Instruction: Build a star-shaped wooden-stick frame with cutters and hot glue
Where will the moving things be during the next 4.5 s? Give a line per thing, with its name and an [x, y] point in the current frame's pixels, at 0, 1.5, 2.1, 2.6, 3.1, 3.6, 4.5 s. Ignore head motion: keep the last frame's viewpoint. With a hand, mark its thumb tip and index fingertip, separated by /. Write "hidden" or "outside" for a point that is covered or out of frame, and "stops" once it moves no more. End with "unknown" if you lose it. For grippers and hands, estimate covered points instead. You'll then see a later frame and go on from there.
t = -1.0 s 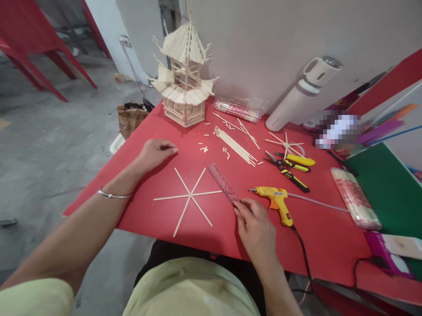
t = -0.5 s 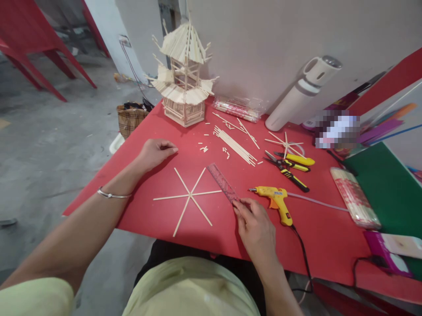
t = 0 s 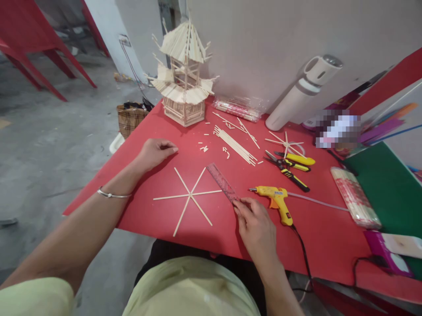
transparent pink ruler: [224, 184] [223, 184] [223, 184] [223, 183] [217, 175] [215, 171] [214, 171]
left hand: [177, 150]/[176, 151] [177, 150]/[175, 152] [177, 150]/[176, 152] [177, 150]/[176, 152] [179, 172]/[180, 165] [177, 176]/[179, 172] [179, 173]/[179, 173]
right hand: [241, 209]/[235, 202] [241, 209]/[235, 202] [241, 210]/[234, 202] [239, 206]/[234, 199] [217, 190]/[210, 184] [209, 183]/[204, 179] [210, 182]/[203, 178]

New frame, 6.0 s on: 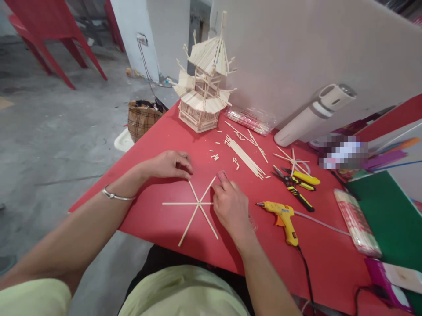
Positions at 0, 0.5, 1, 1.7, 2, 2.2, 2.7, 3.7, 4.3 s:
left hand: [191, 178]/[191, 175] [193, 168]/[190, 170] stops

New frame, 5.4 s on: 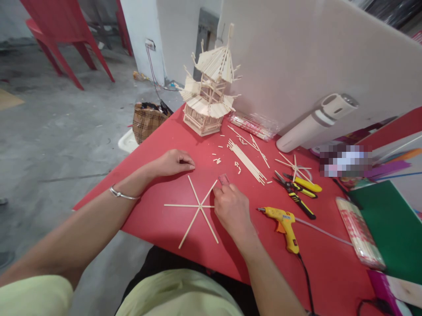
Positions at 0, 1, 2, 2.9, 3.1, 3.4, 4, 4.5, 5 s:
transparent pink ruler: [224, 182] [224, 182] [225, 181] [226, 181] [226, 180] [226, 180] [225, 181] [228, 185] [235, 198]
left hand: [196, 168]/[192, 171] [197, 168]/[192, 171] [194, 165]/[195, 166] [219, 181]/[222, 188] [218, 181]/[221, 188] [216, 179]/[219, 188] [212, 179]/[216, 188] stops
right hand: [221, 195]/[217, 198] [221, 194]/[217, 198] [221, 195]/[216, 198] [221, 195]/[215, 192] [222, 193]/[215, 190] [222, 195]/[215, 193] [223, 195]/[215, 192] [222, 200]/[215, 195] [229, 219]/[221, 211]

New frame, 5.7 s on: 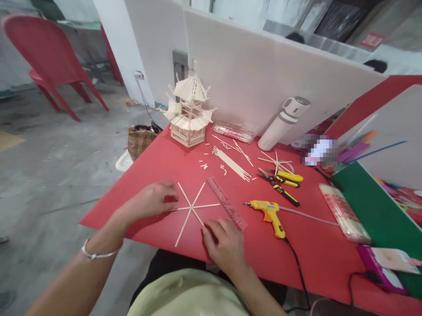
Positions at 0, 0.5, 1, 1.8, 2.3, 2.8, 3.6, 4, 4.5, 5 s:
transparent pink ruler: [227, 203] [227, 203] [220, 192] [218, 191] [219, 193] [224, 200] [216, 191] [220, 195] [220, 195] [217, 191]
yellow hot glue gun: [269, 212] [269, 212] [269, 212] [269, 212] [269, 212] [269, 212] [269, 212] [269, 211] [266, 198] [265, 201]
right hand: [208, 227]/[206, 226] [219, 217]/[214, 216] [212, 208]/[208, 204] [224, 200]/[225, 196] [211, 215]/[211, 216] [201, 214]/[202, 218] [226, 204]/[224, 200] [275, 219]/[281, 218] [254, 205]/[257, 201] [233, 204]/[232, 200]

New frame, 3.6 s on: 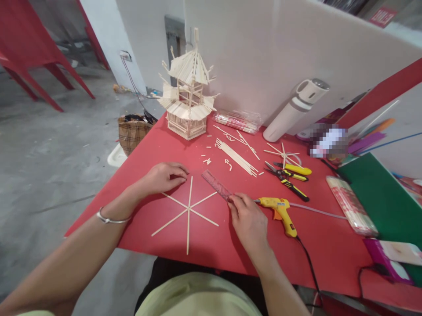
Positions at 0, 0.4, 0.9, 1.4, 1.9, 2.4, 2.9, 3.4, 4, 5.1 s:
yellow hot glue gun: [279, 209] [277, 208] [278, 197] stops
right hand: [234, 203]/[230, 199] [286, 217]/[291, 215] [266, 204]/[267, 199] [241, 204]/[239, 198] [239, 200]/[234, 195] [238, 200]/[233, 195] [238, 201]/[233, 196] [238, 201]/[233, 196] [238, 201]/[233, 196] [240, 211]/[240, 202]

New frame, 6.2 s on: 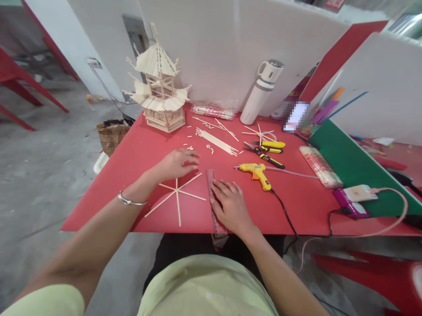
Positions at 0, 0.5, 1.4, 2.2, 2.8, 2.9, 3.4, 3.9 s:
left hand: [198, 167]/[199, 167] [198, 172]/[202, 174] [196, 173]/[203, 174] [197, 173]/[203, 174] [184, 173]/[187, 177] [180, 175]/[184, 180] [182, 177]/[179, 183] [170, 174]/[169, 181]
right hand: [213, 197]/[210, 187] [213, 201]/[209, 191] [211, 202]/[208, 191] [210, 203]/[207, 192] [210, 209]/[213, 191] [210, 213]/[214, 194] [213, 217]/[216, 199] [216, 215]/[216, 200]

